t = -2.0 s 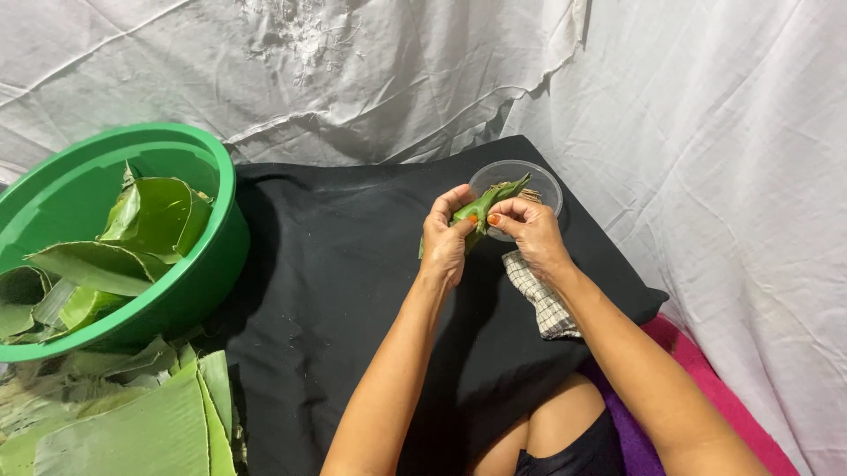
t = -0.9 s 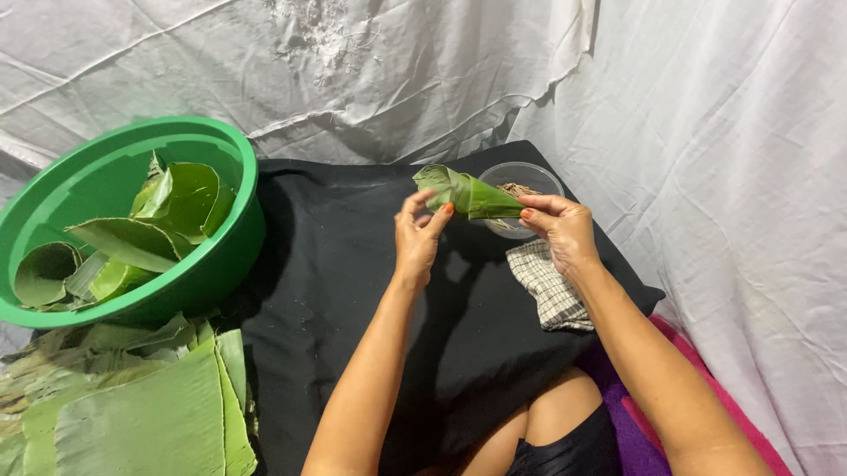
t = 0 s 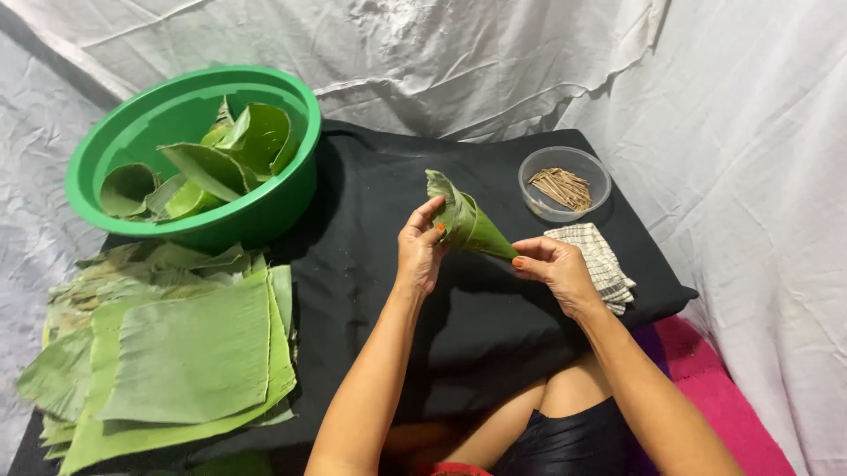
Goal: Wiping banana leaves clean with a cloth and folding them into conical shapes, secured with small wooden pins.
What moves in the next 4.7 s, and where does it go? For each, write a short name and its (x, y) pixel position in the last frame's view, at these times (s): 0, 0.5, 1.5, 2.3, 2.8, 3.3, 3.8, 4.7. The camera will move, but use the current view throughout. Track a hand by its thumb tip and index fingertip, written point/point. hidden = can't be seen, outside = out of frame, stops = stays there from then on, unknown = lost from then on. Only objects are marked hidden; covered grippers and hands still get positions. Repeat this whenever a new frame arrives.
rolled banana leaf cone: (468, 222) (432, 212) (423, 234) (421, 228) (427, 237) (426, 241) (423, 238) (414, 222)
left hand: (446, 230)/(441, 197) (413, 235)/(408, 198) (394, 230)/(397, 230) (399, 243)/(399, 232) (400, 240)/(392, 213) (400, 247)/(393, 221) (392, 238)/(389, 221) (395, 231)/(383, 201)
right hand: (514, 263)/(515, 243) (475, 240)/(472, 224) (472, 245)/(473, 230) (470, 242)/(468, 230) (472, 246)/(473, 240) (475, 242)/(477, 232) (473, 242)/(473, 230) (455, 254)/(456, 236)

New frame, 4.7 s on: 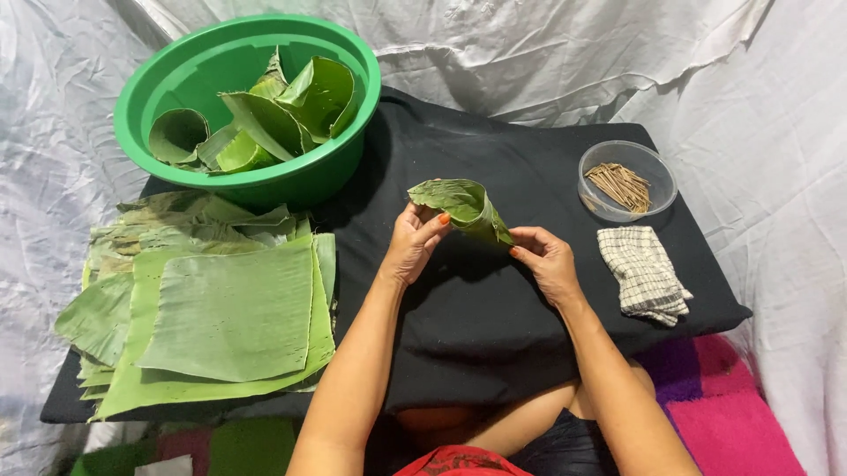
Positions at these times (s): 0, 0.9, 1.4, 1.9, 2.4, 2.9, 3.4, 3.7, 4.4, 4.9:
rolled banana leaf cone: (468, 210) (473, 206) (479, 198) (489, 196) (501, 195) (509, 194) (509, 194) (502, 189) (508, 192) (498, 178)
left hand: (450, 218)/(438, 184) (460, 213)/(451, 189) (468, 223)/(459, 188) (463, 222)/(460, 201) (454, 221)/(455, 203) (445, 216)/(453, 199) (441, 208)/(449, 203) (438, 205)/(446, 207) (446, 209)/(452, 196) (423, 213)/(425, 193)
right hand: (506, 249)/(509, 230) (490, 233)/(494, 210) (496, 214)/(503, 175) (508, 203)/(514, 203) (522, 200)/(530, 200) (549, 191)/(561, 166) (562, 188)/(566, 182) (552, 202)/(563, 158) (555, 203)/(559, 206) (561, 192)/(560, 194)

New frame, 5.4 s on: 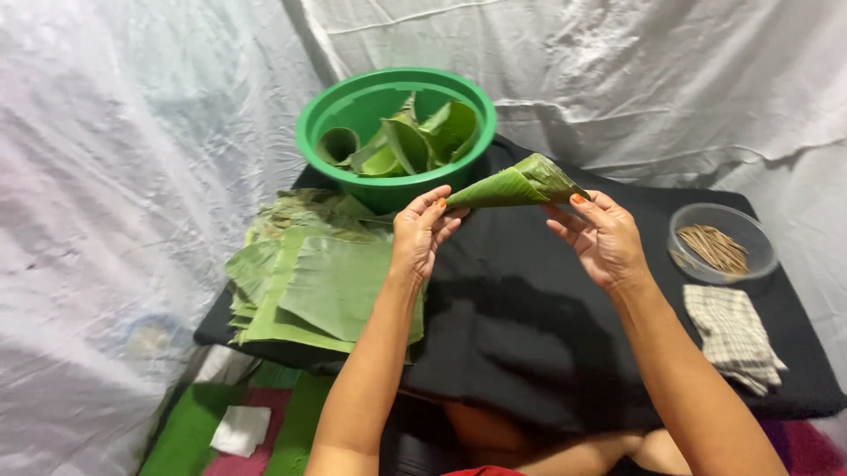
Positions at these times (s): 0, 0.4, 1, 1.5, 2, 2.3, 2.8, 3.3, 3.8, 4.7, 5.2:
rolled banana leaf cone: (519, 184) (446, 152) (397, 106) (373, 127) (368, 123) (368, 123) (368, 123) (368, 123) (368, 123) hidden hidden
square banana leaf sheet: (337, 287) (337, 287) (337, 287) (337, 287) (337, 287) (337, 287) (337, 287) (316, 280) (340, 263) (537, 259) (586, 283)
left hand: (442, 202)/(445, 190) (362, 178)/(365, 163) (358, 100)/(361, 99) (302, 88)/(338, 109) (277, 140)/(297, 139) (259, 231)/(264, 226) (284, 297)/(260, 277) (273, 288)/(271, 277) (296, 272)/(293, 255) (472, 262)/(479, 234) (521, 290)/(528, 271)
right hand: (577, 196)/(575, 200) (491, 158)/(490, 160) (388, 114)/(391, 105) (368, 139)/(364, 132) (339, 175)/(324, 166) (335, 263)/(324, 253) (347, 320)/(336, 308) (372, 276)/(370, 256) (398, 275)/(395, 254) (582, 282)/(592, 257) (654, 306)/(649, 283)

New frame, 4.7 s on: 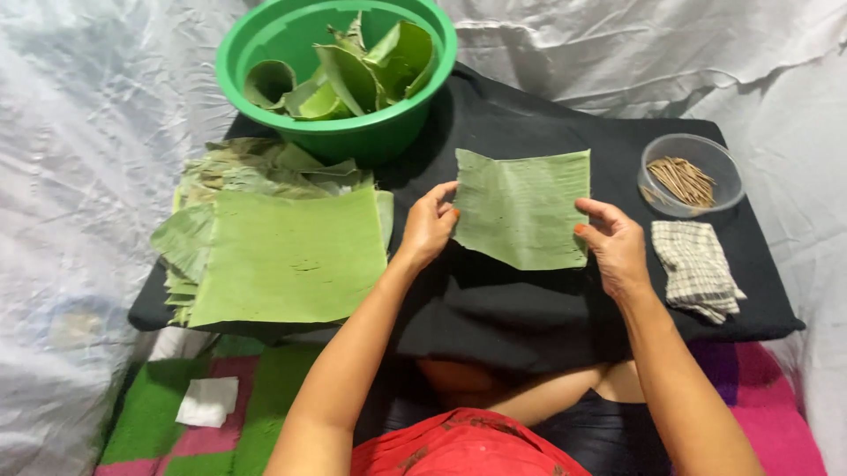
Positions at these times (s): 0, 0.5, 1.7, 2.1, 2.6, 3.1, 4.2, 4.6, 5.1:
square banana leaf sheet: (523, 209) (574, 229) (563, 226) stops
checkered cloth: (696, 268) (696, 268) (600, 245) (539, 206) (579, 209) (602, 215) (565, 207) (538, 229) (594, 228)
left hand: (454, 216)/(459, 185) (505, 242)/(511, 221) (506, 260)/(506, 223) stops
right hand: (571, 230)/(581, 203) (640, 250)/(637, 227) (615, 272)/(595, 262) (539, 227)/(526, 212) (576, 228)/(562, 211) (595, 236)/(587, 218) (555, 223)/(550, 207) (529, 251)/(520, 230) (577, 248)/(577, 227)

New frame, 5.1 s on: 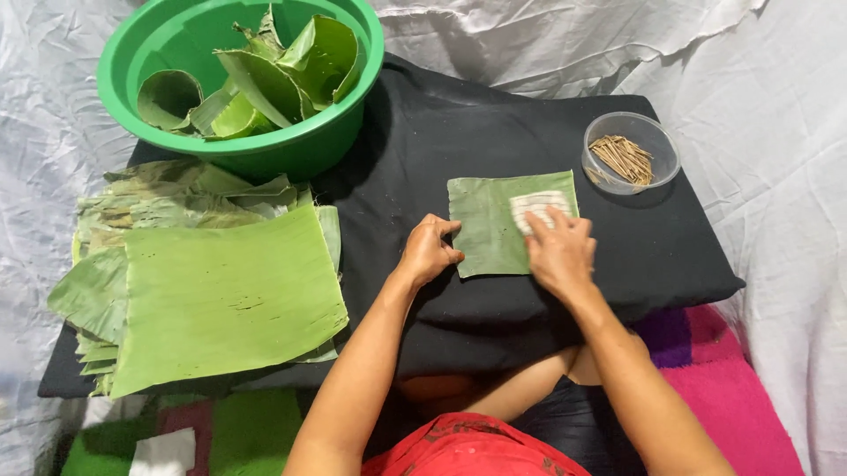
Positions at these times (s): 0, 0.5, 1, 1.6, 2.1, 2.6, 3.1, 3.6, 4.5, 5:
checkered cloth: (543, 218) (553, 196) (517, 220) (520, 221) (520, 221) (550, 214) (469, 216) (553, 226) (542, 211) (458, 212)
left hand: (459, 260)/(457, 225) (459, 261)/(456, 226) (460, 262)/(457, 228) (459, 262)/(458, 229) (473, 239)/(470, 215) (561, 246)/(559, 211) (472, 244)/(472, 224) (552, 247)/(561, 235) (532, 246)/(548, 222) (453, 245)/(463, 223)
right hand: (529, 240)/(526, 219) (540, 213)/(537, 195) (538, 207)/(533, 191) (576, 241)/(594, 198) (585, 236)/(579, 204) stops

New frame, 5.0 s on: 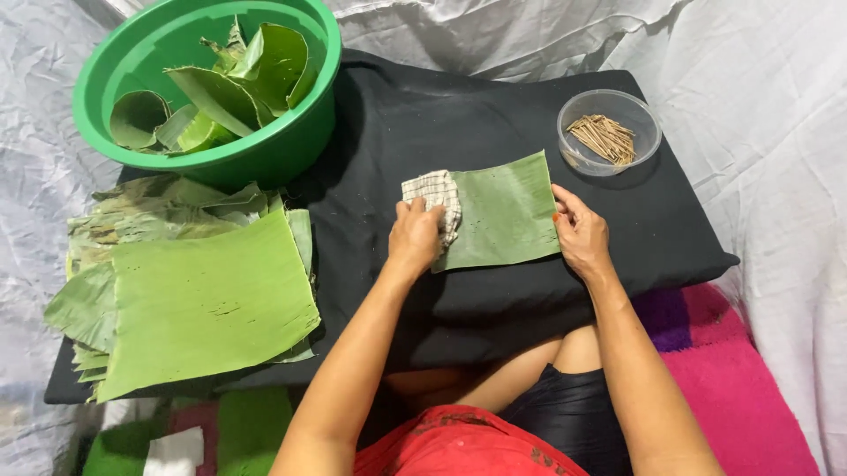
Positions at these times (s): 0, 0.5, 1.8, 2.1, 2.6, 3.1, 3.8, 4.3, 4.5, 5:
square banana leaf sheet: (491, 213) (488, 211) (486, 212) (489, 209) (469, 211) (468, 197) (475, 216) (478, 215) (480, 215) (483, 220)
checkered cloth: (434, 204) (511, 199) (484, 207) (482, 200) (577, 195) (594, 206) (594, 206) (578, 197) (569, 188) (445, 202)
left hand: (432, 237)/(440, 214) (505, 232)/(516, 210) (427, 224)/(415, 192) (424, 224)/(419, 195) (413, 217)/(399, 194) (407, 214)/(381, 174) (410, 220)/(420, 208) (415, 224)/(417, 202) (416, 224)/(419, 204) (419, 231)/(421, 211)
right hand: (557, 219)/(552, 188) (558, 219)/(553, 188) (542, 211)/(543, 179) (461, 238)/(464, 206) (565, 225)/(567, 206) (526, 188)/(526, 176) (526, 224)/(513, 202) (563, 222)/(560, 190) (571, 214)/(556, 187) (461, 226)/(441, 211)

